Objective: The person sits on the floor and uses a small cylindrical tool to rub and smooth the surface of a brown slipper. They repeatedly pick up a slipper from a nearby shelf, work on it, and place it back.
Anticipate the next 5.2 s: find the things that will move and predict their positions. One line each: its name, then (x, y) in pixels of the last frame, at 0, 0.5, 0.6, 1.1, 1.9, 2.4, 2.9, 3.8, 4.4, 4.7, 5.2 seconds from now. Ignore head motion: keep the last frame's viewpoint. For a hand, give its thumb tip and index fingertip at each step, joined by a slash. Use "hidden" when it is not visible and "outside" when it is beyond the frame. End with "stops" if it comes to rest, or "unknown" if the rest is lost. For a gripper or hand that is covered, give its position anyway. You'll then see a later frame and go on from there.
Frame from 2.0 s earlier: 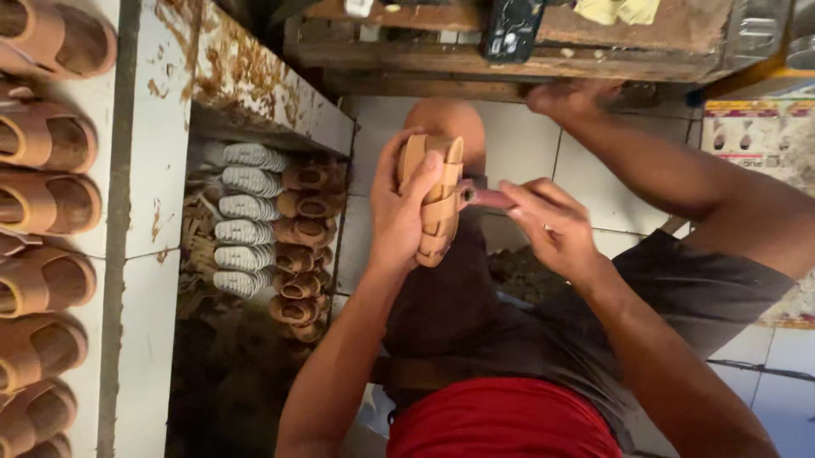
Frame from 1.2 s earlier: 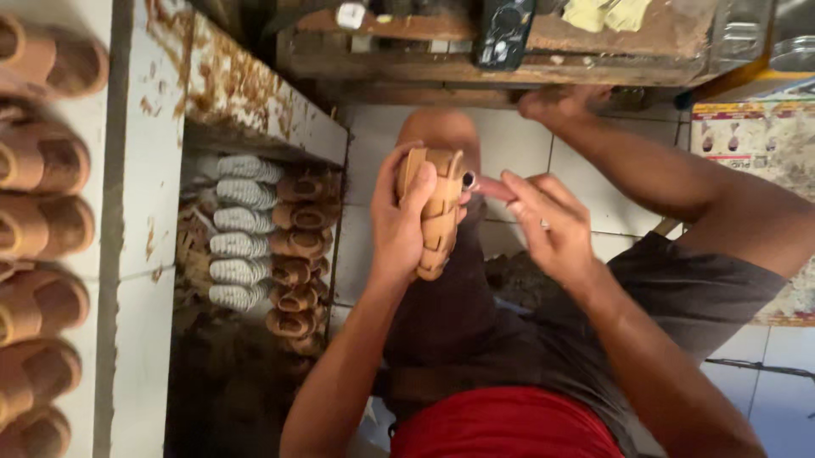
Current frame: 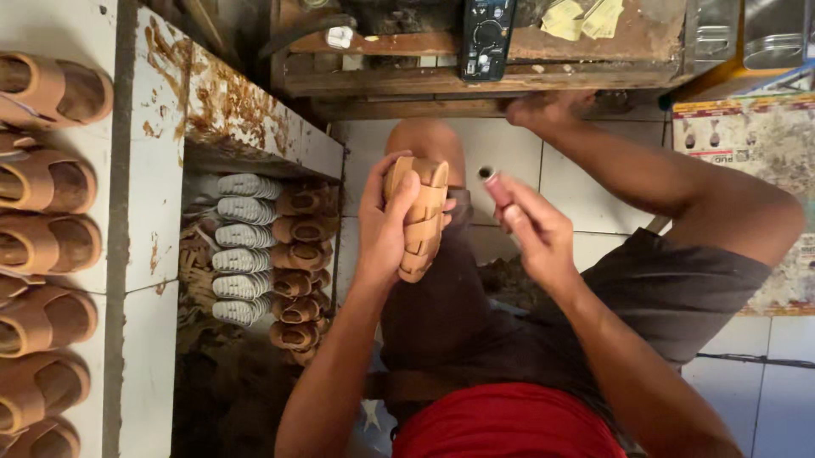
reddish cylindrical tool with metal tip: (498, 190) (610, 215) (616, 256) (598, 208) (621, 189) (587, 199) (567, 215) (536, 202) (481, 206) (480, 214) (477, 218)
small brown strapped sandal: (420, 216) (484, 239) (486, 245) (354, 264) (266, 408) (257, 414) hidden hidden hidden hidden hidden
small brown strapped sandal: (48, 92) (48, 92) hidden hidden hidden hidden (53, 84) (419, 190) (426, 186) (427, 188) (432, 191)
left hand: (416, 181)/(412, 156) (383, 196)/(450, 182) (383, 208)/(450, 185) (348, 271)/(342, 242) (251, 360)/(247, 362) (256, 339)/(238, 341) outside/(25, 65) (399, 165)/(406, 135) (428, 166)/(421, 138) (427, 170)/(421, 146) (428, 170)/(422, 146)
right hand: (502, 212)/(495, 184) (529, 270)/(541, 229) (525, 275)/(551, 221) (558, 213)/(555, 191) (598, 206)/(598, 196) (561, 208)/(567, 200) (544, 219)/(547, 204) (539, 224)/(531, 197) (490, 220)/(480, 194) (491, 222)/(481, 195) (489, 231)/(480, 204)

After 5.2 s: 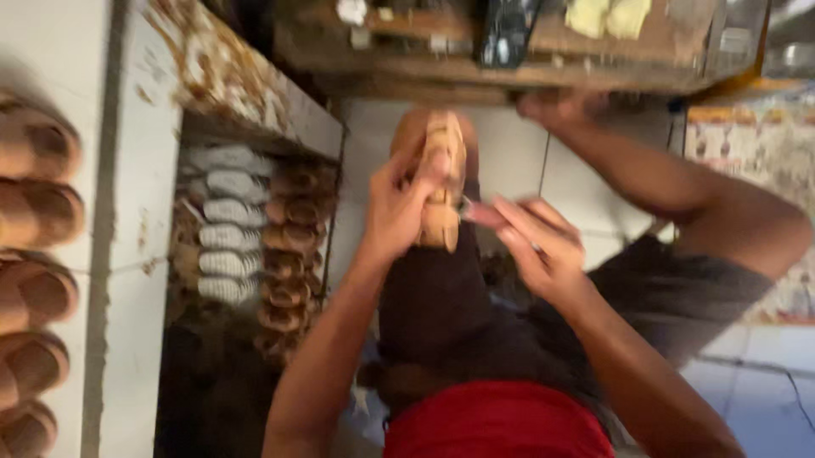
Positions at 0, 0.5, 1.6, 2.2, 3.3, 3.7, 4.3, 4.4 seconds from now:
reddish cylindrical tool with metal tip: (485, 214) (449, 175) (472, 198) (556, 174) (467, 202) (454, 203) (500, 186) (475, 207)
small brown strapped sandal: (441, 182) (440, 187) (429, 189) (425, 195) (443, 208) (440, 206) (451, 181) (454, 180)
left hand: (437, 160)/(431, 133) (429, 156)/(433, 136) (406, 156)/(435, 168) (440, 205)/(427, 134) (463, 229)/(474, 169) (463, 227)/(470, 163) (480, 219)/(481, 152) (477, 222)/(478, 158)
right hand: (495, 228)/(489, 200) (489, 204)/(489, 172) (484, 206)/(482, 180) (553, 203)/(555, 171) (496, 207)/(492, 182) (483, 211)/(480, 184) (510, 202)/(507, 175) (504, 207)/(502, 182)

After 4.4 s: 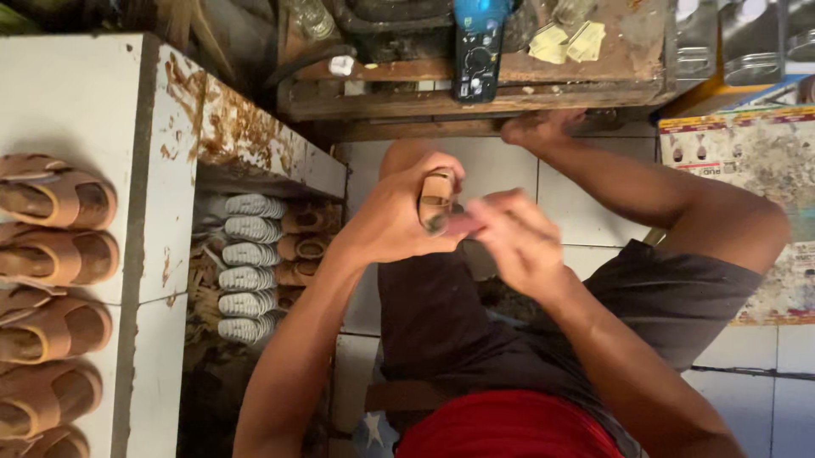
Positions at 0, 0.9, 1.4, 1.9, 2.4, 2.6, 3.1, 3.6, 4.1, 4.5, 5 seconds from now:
reddish cylindrical tool with metal tip: (460, 224) (489, 194) (471, 236) (486, 225) (484, 244) (486, 233) (525, 225) (554, 162) (502, 178) (532, 214) (481, 250)
small brown strapped sandal: (437, 201) (435, 201) (444, 213) (443, 226) (453, 243) (444, 234) (458, 237) (500, 229) (461, 239) (404, 199) (424, 223)
left hand: (462, 237)/(456, 179) (461, 233)/(460, 179) (469, 239)/(462, 176) (470, 239)/(468, 188) (470, 242)/(471, 200) (466, 241)/(468, 198) (481, 254)/(485, 206) (483, 227)/(460, 178) (441, 218)/(467, 200) (378, 179)/(403, 177) (403, 193)/(421, 193)
right hand: (487, 222)/(481, 199) (502, 215)/(495, 188) (498, 232)/(495, 208) (501, 234)/(494, 208) (503, 245)/(498, 219) (504, 244)/(497, 215) (522, 243)/(514, 217) (535, 197)/(531, 160) (508, 205)/(505, 173) (537, 238)/(530, 210) (489, 254)/(479, 228)

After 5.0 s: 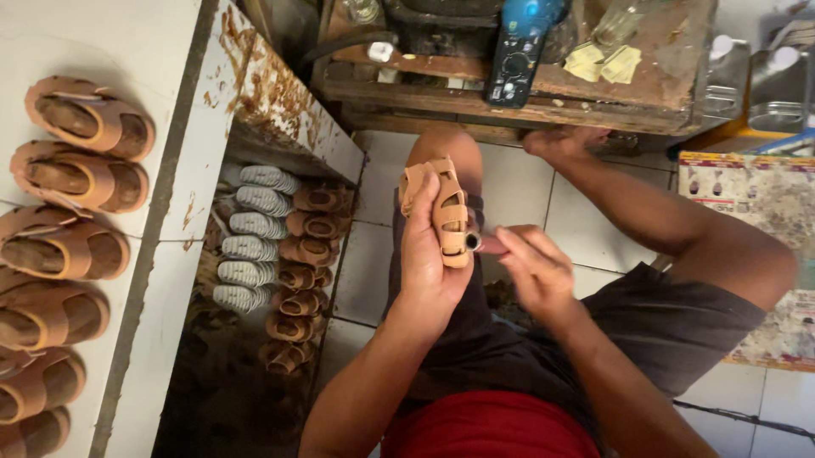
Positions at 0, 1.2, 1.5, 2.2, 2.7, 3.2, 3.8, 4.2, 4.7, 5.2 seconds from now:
reddish cylindrical tool with metal tip: (493, 244) (540, 233) (492, 224) (487, 223) (498, 222) (464, 222) (488, 207) (465, 203) (488, 195) (606, 244)
small brown strapped sandal: (442, 210) (436, 195) (438, 192) (441, 193) (442, 200) (447, 205) (450, 207) (448, 209) (444, 211) (503, 252)
left hand: (426, 178)/(443, 181) (414, 171)/(427, 156) (425, 168)/(405, 144) (434, 169)/(412, 145) (438, 179)/(418, 149) (448, 183)/(427, 149) (450, 195)/(427, 153) (448, 192)/(425, 150) (445, 195)/(425, 155) (430, 197)/(466, 173)
right hand: (500, 249)/(495, 221) (542, 245)/(540, 221) (509, 244)/(506, 217) (501, 231)/(495, 206) (505, 233)/(503, 206) (496, 234)/(490, 206) (503, 220)/(503, 190) (500, 217)/(499, 192) (503, 214)/(498, 188) (533, 279)/(533, 280)

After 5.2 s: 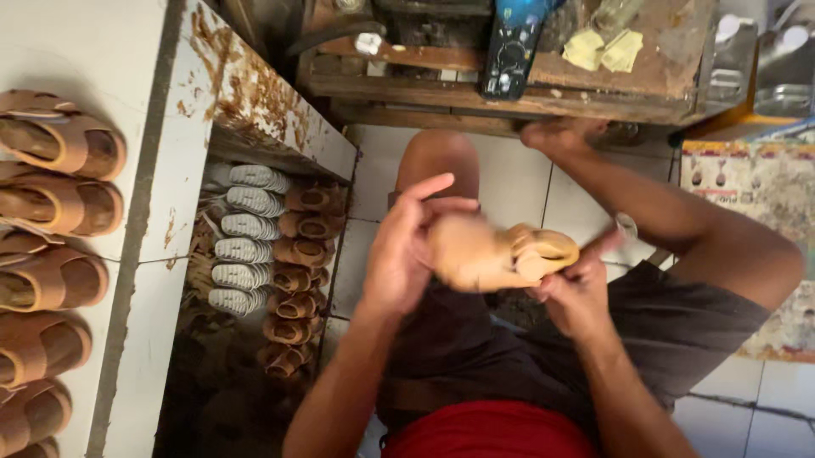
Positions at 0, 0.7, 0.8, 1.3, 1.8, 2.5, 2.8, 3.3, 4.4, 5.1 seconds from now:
reddish cylindrical tool with metal tip: (607, 242) (546, 308) (569, 280) (594, 252) (618, 226) (577, 234) (583, 240) (553, 209) (489, 232) (493, 252)
small brown strapped sandal: (502, 256) (480, 220) (429, 212) (259, 404) (262, 409) hidden hidden hidden hidden hidden
small brown strapped sandal: (59, 135) (59, 135) (59, 135) (59, 135) (59, 135) (59, 135) (85, 125) (227, 122) (450, 203) (450, 207)
left hand: (425, 205)/(462, 177) (494, 264)/(429, 195) (427, 247)/(388, 197) (239, 392)/(235, 390) (253, 379)/(253, 377) (278, 251)/(263, 235) (87, 54)/(32, 76) (175, 108)/(217, 69) (461, 178)/(455, 149) (455, 181)/(447, 151)
right hand: (534, 279)/(533, 280) (524, 258)/(543, 229) (533, 243)/(549, 212) (642, 208)/(642, 191) (587, 221)/(586, 211) (548, 227)/(561, 239) (553, 233)/(555, 225) (555, 229)/(543, 207) (504, 244)/(496, 218) (508, 257)/(503, 228)

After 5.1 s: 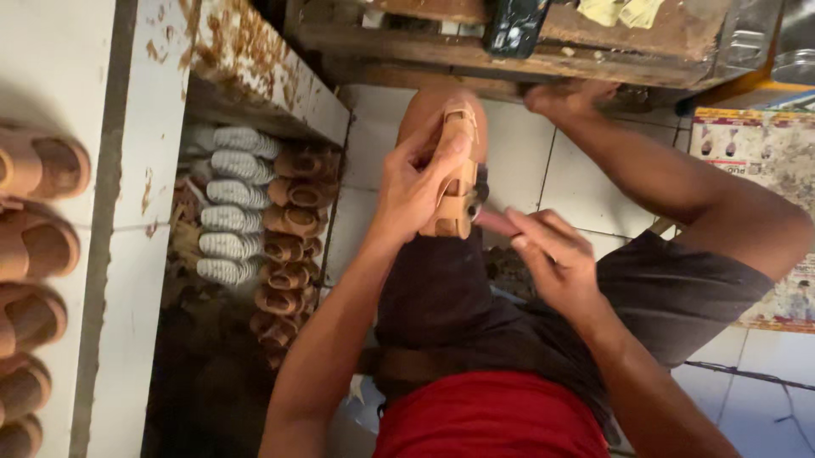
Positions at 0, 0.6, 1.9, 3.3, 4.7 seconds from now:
reddish cylindrical tool with metal tip: (498, 223) (479, 174) (452, 172) (482, 196) (494, 191)
small brown strapped sandal: (453, 174) (455, 179) (438, 181) (444, 202) (441, 204)
left hand: (460, 146)/(451, 113) (453, 142)/(459, 120) (424, 139)/(443, 148) (471, 221)/(476, 150) (462, 227)/(475, 157)
right hand: (512, 228)/(510, 197) (508, 200)/(510, 170) (477, 196)/(478, 169) (506, 208)/(503, 179) (508, 208)/(507, 177)

